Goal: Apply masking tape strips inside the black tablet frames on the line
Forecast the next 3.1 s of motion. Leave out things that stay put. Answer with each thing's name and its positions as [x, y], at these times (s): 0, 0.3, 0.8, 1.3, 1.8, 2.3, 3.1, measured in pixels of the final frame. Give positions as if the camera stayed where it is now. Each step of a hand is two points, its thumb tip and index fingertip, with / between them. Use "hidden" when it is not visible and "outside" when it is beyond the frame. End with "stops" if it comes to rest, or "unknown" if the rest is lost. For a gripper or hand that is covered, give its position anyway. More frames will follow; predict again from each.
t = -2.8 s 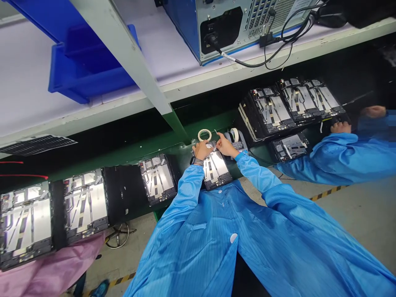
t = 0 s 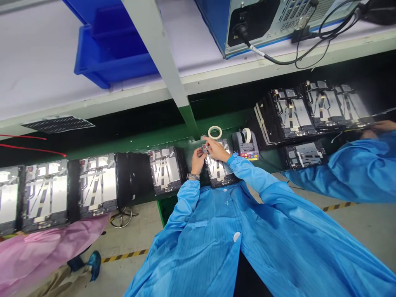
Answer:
thin metal tweezers: [206, 144] [206, 145] [212, 151] [211, 155] [211, 154] [211, 154] [214, 149]
right hand: [210, 149]/[201, 138] [209, 149]/[201, 141] [213, 155]/[210, 148] [211, 154]/[207, 153] [212, 149]/[208, 151] stops

